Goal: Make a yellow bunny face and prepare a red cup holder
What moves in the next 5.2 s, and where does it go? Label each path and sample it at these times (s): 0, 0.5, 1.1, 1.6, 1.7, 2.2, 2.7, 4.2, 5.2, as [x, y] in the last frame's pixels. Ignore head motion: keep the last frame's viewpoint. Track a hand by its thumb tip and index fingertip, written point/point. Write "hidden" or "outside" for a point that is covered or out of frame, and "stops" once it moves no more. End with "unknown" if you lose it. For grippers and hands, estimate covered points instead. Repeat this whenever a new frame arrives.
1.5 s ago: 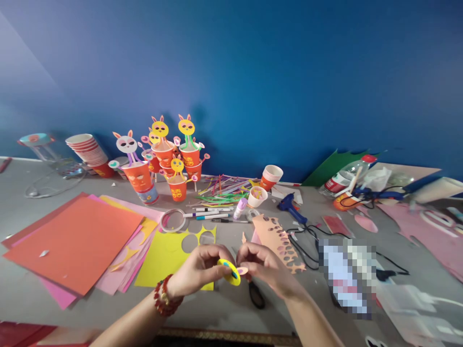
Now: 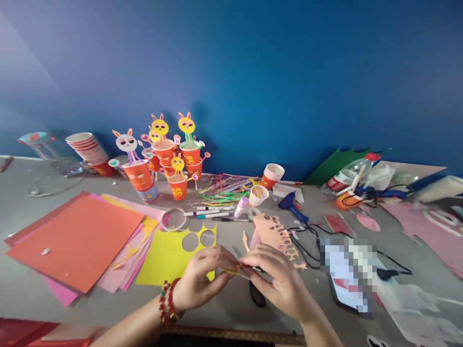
yellow paper bunny face with pink ears: [236, 273] [235, 271] [235, 270] [236, 270] [236, 270] [234, 271] [231, 270] [227, 259] [227, 260]
left hand: [232, 272]/[241, 274] [229, 271]/[242, 271] [230, 276]/[242, 270] [231, 275]/[240, 270] [231, 276]/[240, 270] [232, 276]/[241, 272] [231, 267]/[236, 270] [230, 250]/[225, 255] [231, 250]/[226, 253]
right hand: [248, 266]/[239, 267] [260, 261]/[258, 265] [257, 295]/[246, 295] [253, 290]/[240, 290] [252, 290]/[239, 290] [252, 285]/[241, 289] [250, 290]/[250, 271] [234, 255]/[240, 267] [234, 251]/[238, 262]

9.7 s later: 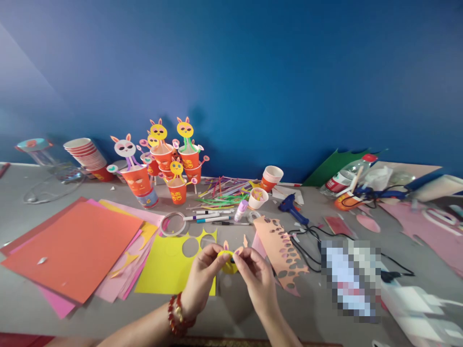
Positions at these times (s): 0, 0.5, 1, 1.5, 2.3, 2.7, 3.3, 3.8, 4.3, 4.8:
yellow paper bunny face with pink ears: [227, 261] [229, 260] [229, 261] [236, 279] [233, 285] [233, 286] [232, 288] [237, 286] [239, 282] [235, 273]
blue hot glue gun: [290, 206] [290, 206] [290, 206] [290, 206] [290, 206] [290, 206] [290, 206] [290, 206] [289, 206] [318, 201]
left hand: [228, 255]/[225, 258] [229, 256]/[227, 254] [230, 259]/[228, 260] [231, 280]/[241, 280] [237, 297]/[249, 292] [233, 297]/[244, 297] [232, 301]/[244, 306] [230, 301]/[243, 302] [236, 295]/[243, 296] [233, 289]/[241, 286]
right hand: [234, 255]/[236, 263] [237, 258]/[238, 261] [239, 261]/[240, 264] [243, 277]/[240, 277] [247, 301]/[238, 304] [248, 300]/[238, 301] [245, 302]/[245, 295] [306, 227]/[304, 221] [293, 214]/[294, 206] [314, 205]/[306, 203]

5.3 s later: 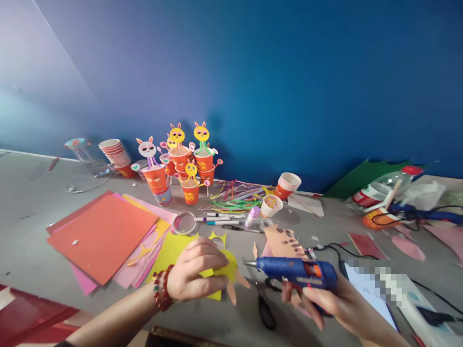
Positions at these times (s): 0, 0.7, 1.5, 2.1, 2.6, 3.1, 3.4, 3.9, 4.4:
blue hot glue gun: [295, 273] [286, 282] [288, 281] [290, 285] [292, 286] [295, 286] [299, 285] [293, 298] [290, 297]
right hand: [298, 286]/[291, 292] [293, 297]/[296, 315] [293, 297]/[299, 314] [296, 301]/[298, 310] [299, 302]/[297, 304] [301, 301]/[295, 302] [302, 301]/[297, 306] [303, 315]/[297, 323] [297, 316]/[287, 316]

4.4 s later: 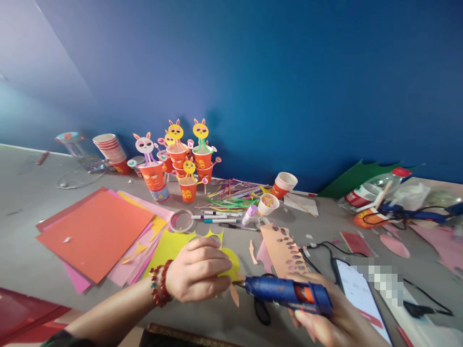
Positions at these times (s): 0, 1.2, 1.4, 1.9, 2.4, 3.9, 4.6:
yellow paper bunny face with pink ears: [229, 266] [229, 267] [230, 266] [229, 265] [229, 270] [234, 283] [235, 282]
blue hot glue gun: [289, 293] [290, 294] [290, 294] [297, 294] [328, 227] [306, 221] [306, 221]
left hand: [226, 280]/[228, 283] [226, 279]/[228, 284] [226, 280]/[228, 284] [225, 278]/[229, 280] [222, 274]/[229, 278] [226, 299]/[234, 299] [228, 298]/[237, 298]
right hand: [293, 310]/[283, 310] [294, 311]/[285, 315] [295, 311]/[286, 315] [298, 311]/[289, 302] [321, 235]/[311, 240] [246, 276]/[248, 282] [250, 278]/[248, 288]

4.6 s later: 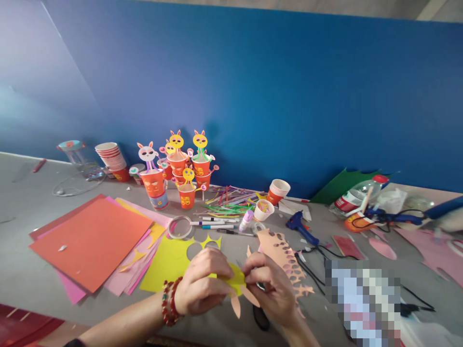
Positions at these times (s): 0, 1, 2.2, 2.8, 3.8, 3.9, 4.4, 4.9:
yellow paper bunny face with pink ears: [234, 280] [232, 263] [230, 252] [229, 270] stops
left hand: [228, 295]/[236, 293] [206, 243]/[203, 248] [220, 243]/[218, 248] [223, 271]/[225, 270] stops
right hand: [247, 277]/[246, 285] [245, 263]/[246, 267] [238, 251]/[243, 252] [242, 269]/[241, 272] [244, 277]/[241, 278] stops

